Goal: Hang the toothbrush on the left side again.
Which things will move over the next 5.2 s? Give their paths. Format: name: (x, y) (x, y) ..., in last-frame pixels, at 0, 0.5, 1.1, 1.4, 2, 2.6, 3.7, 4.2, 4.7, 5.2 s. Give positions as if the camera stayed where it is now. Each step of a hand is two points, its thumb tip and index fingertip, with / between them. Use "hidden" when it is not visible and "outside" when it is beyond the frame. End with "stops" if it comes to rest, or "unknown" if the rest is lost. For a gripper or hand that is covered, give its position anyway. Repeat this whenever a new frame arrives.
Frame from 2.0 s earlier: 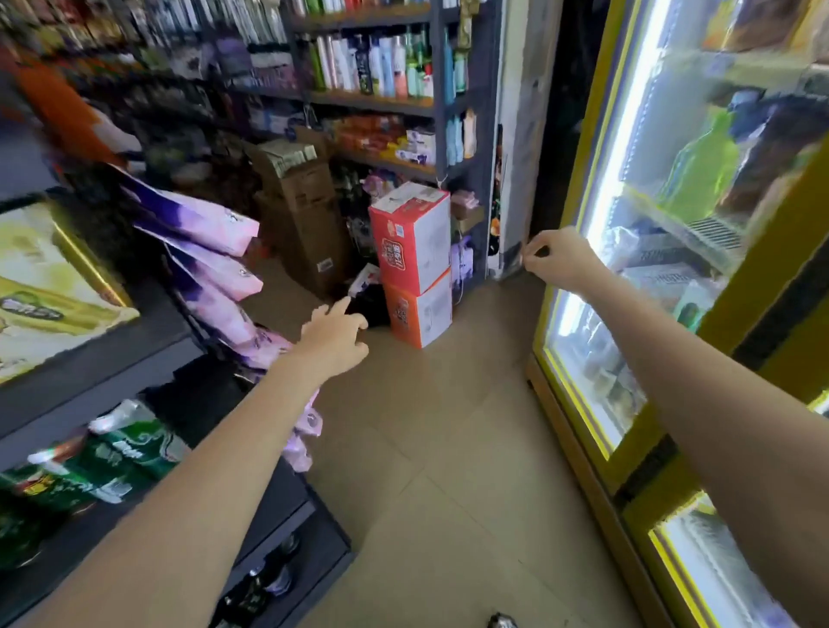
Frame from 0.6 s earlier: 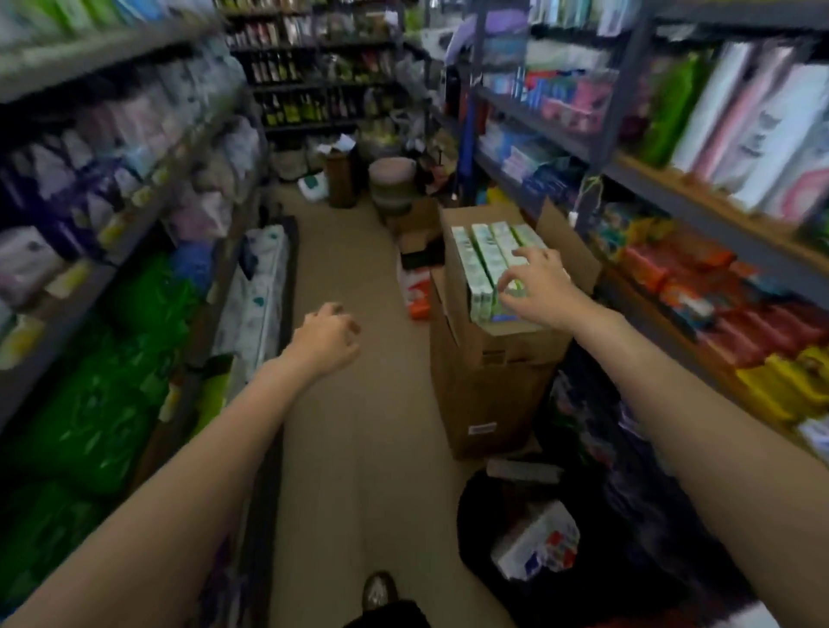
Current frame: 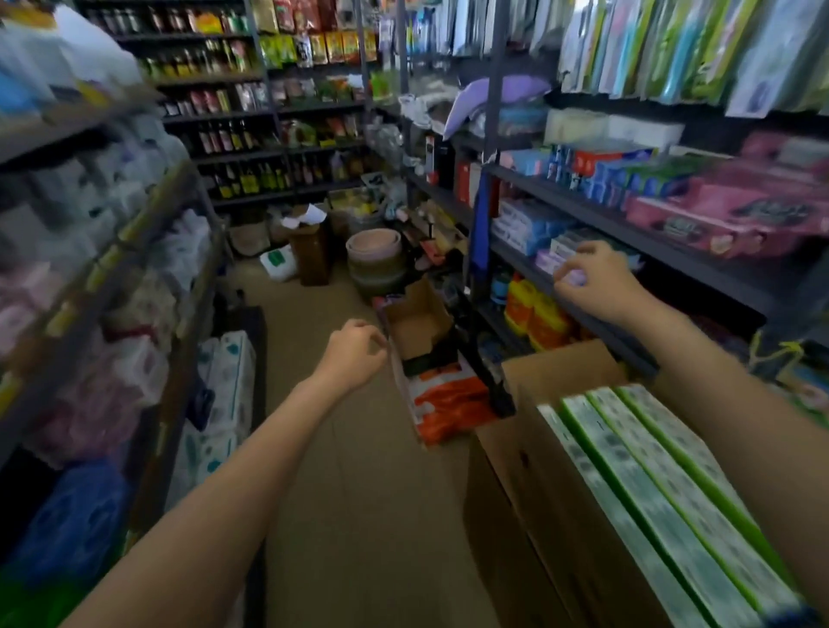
yellow pack with orange kids' toothbrush: hidden hidden hidden hidden hidden hidden (702, 84) (713, 124) (663, 128) (569, 104)
lavender pack with dark blue toothbrush: hidden hidden hidden hidden hidden (778, 3) (821, 7) (791, 8) stops
left hand: (383, 347)/(385, 339) (395, 174)/(399, 177) (520, 98)/(527, 90) (549, 77)/(553, 65) (559, 58)/(561, 40) (659, 36)/(666, 7) (742, 61)/(752, 51) (730, 120)/(749, 103) (683, 134)/(682, 137) (578, 120)/(573, 111)
right hand: (559, 274)/(554, 279) (483, 160)/(486, 163) (591, 65)/(620, 22) (606, 56)/(618, 11) (596, 53)/(605, 21) (727, 27)/outside (792, 82)/outside (715, 161)/(756, 159) (689, 158)/(689, 149) (577, 128)/(583, 116)

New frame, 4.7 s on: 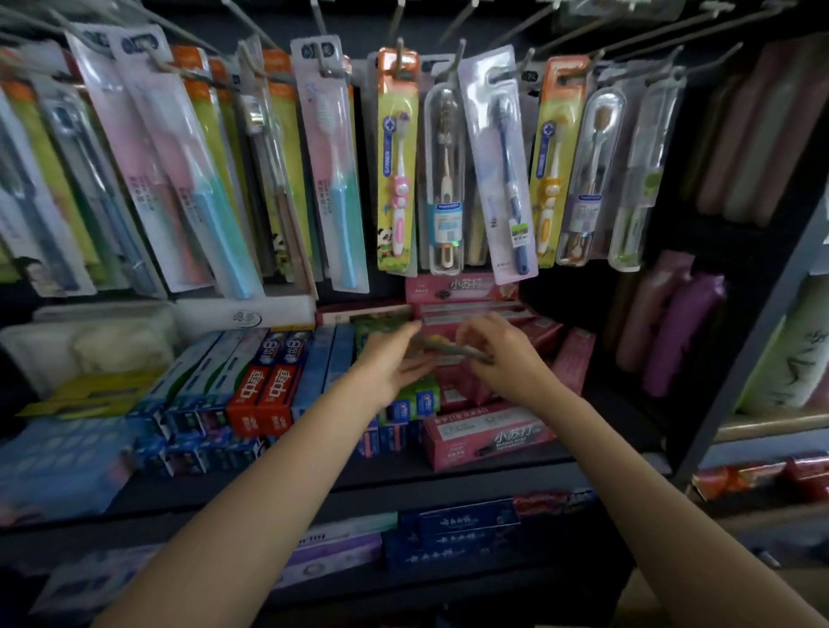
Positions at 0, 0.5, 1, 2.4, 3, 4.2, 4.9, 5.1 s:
yellow pack with orange kids' toothbrush: (434, 342) (216, 366) outside outside outside stops
left hand: (426, 327)/(425, 330) (213, 373)/(181, 362) outside outside outside outside outside outside
right hand: (471, 358)/(462, 347) (256, 403)/(246, 374) outside outside (9, 257)/(11, 218) outside outside/(22, 216) outside/(13, 228)

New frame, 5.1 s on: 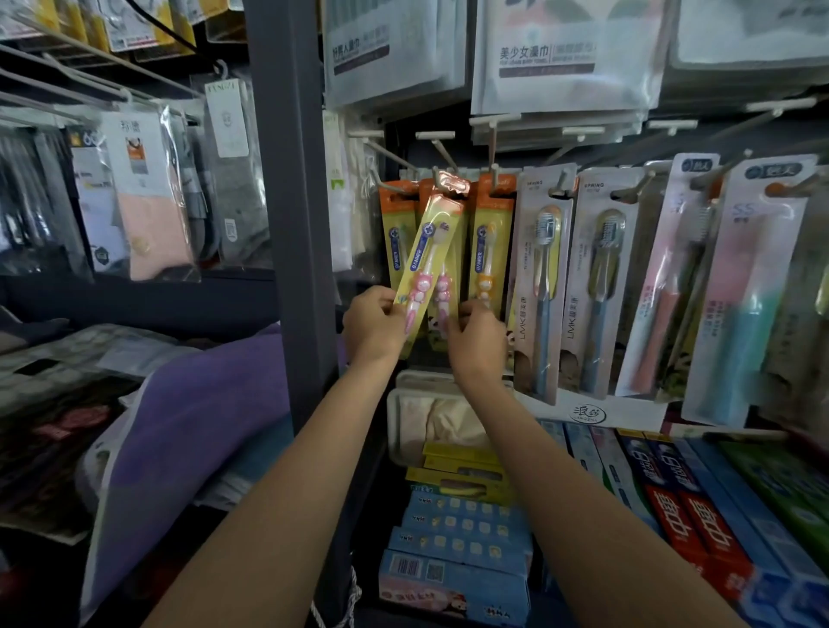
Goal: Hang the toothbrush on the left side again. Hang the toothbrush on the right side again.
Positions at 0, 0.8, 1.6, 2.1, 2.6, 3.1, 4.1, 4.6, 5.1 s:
yellow pack with pink kids' toothbrush: (426, 262) (423, 271) (446, 271) stops
left hand: (393, 302)/(398, 295) (411, 320)/(409, 306) (427, 342)/(409, 309) (569, 403)/(559, 358) outside outside outside outside outside
right hand: (451, 315)/(458, 311) (458, 323)/(453, 322) (515, 337)/(520, 295) (792, 426)/(808, 378) outside outside outside outside outside

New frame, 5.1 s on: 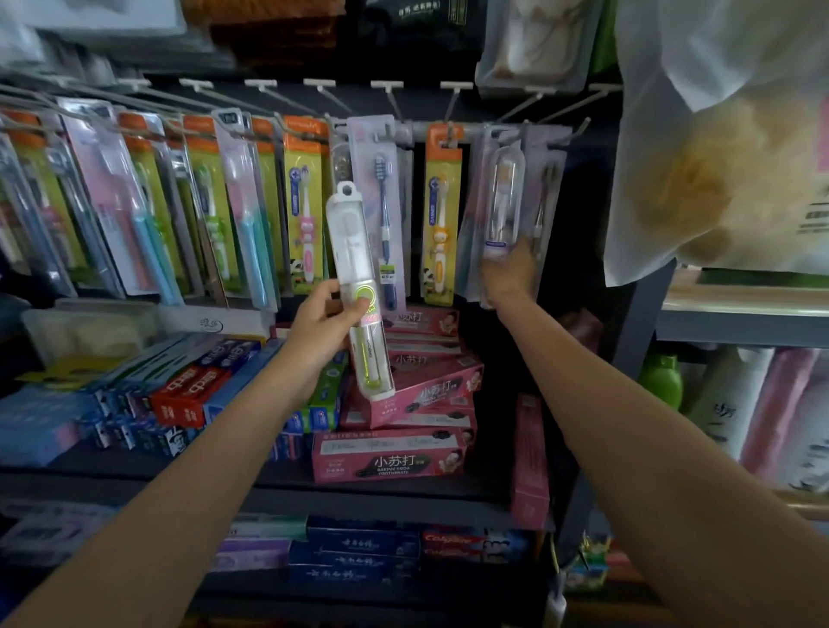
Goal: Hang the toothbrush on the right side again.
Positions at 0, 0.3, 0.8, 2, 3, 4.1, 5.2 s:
clear case with green toothbrush: (360, 293) (352, 290) (104, 302) outside outside outside outside
clear purple-label case with orange-bristled toothbrush: (501, 214) (502, 252) (252, 289) (54, 230) outside outside outside
left hand: (368, 293)/(361, 279) (360, 296)/(352, 286) (130, 299)/(127, 291) outside outside outside (0, 191)/outside
right hand: (485, 261)/(511, 242) (472, 284)/(491, 268) (273, 345)/(270, 312) (66, 268)/(80, 200) (35, 245)/(20, 164) (17, 194)/(52, 149) outside/(31, 121)

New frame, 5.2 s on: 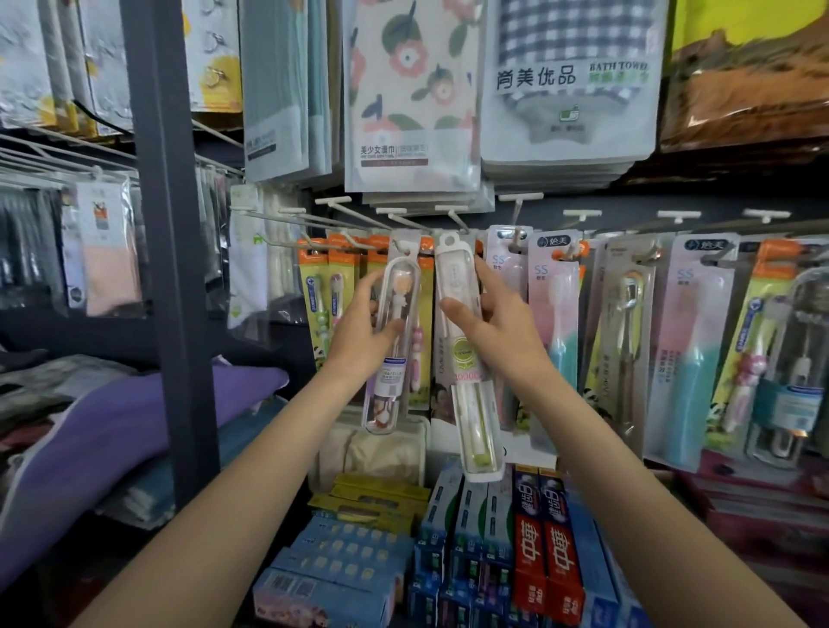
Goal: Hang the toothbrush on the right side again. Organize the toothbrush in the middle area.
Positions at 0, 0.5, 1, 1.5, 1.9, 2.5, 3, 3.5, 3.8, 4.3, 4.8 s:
clear case with green toothbrush: (466, 356) (473, 359) (446, 339) stops
pink and teal toothbrush pack: (554, 324) (554, 324) (551, 344) (596, 341) (575, 354) (531, 340) (509, 328) stops
yellow pack with green kids' toothbrush: hidden hidden hidden (606, 343) (606, 343) (606, 343) (606, 343) (644, 317) (690, 352) (406, 371) (317, 355)
left hand: (405, 316)/(389, 263) (397, 317)/(383, 269) (553, 319)/(546, 301) (509, 299)/(510, 282) (536, 267)/(542, 259) (498, 287)/(477, 230) (490, 297)/(475, 223) (482, 312)/(483, 243) (490, 318)/(488, 251) (382, 331)/(388, 314) (292, 318)/(290, 304)
right hand: (437, 294)/(464, 248) (457, 307)/(469, 285) (569, 318)/(567, 303) (602, 316)/(597, 262) (565, 335)/(535, 286) (525, 310)/(524, 273) (570, 319)/(587, 292) (614, 323)/(616, 262) (639, 340)/(612, 284) (405, 376)/(412, 320) (342, 390)/(343, 345)

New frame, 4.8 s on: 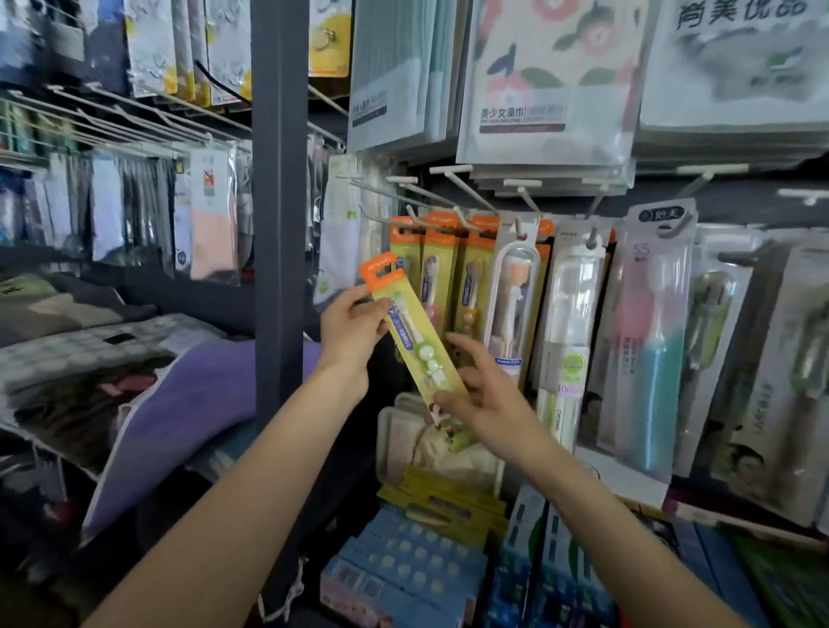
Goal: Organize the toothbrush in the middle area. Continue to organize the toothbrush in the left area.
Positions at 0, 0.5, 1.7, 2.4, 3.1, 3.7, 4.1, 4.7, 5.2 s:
yellow pack with green kids' toothbrush: (417, 347) (396, 276) (349, 306) (354, 320) (391, 298) (407, 292) stops
left hand: (384, 301)/(382, 286) (393, 280)/(387, 261) (347, 345)/(341, 291) (356, 327)/(339, 280) (387, 303)/(383, 255) (384, 324)/(380, 270) (410, 346)/(419, 305) (711, 399)/(720, 351) outside
right hand: (434, 387)/(437, 336) (401, 318)/(411, 266) (407, 334)/(428, 294) (409, 329)/(412, 311) (419, 352)/(407, 335) (442, 325)/(434, 261) (517, 377)/(489, 330) outside outside

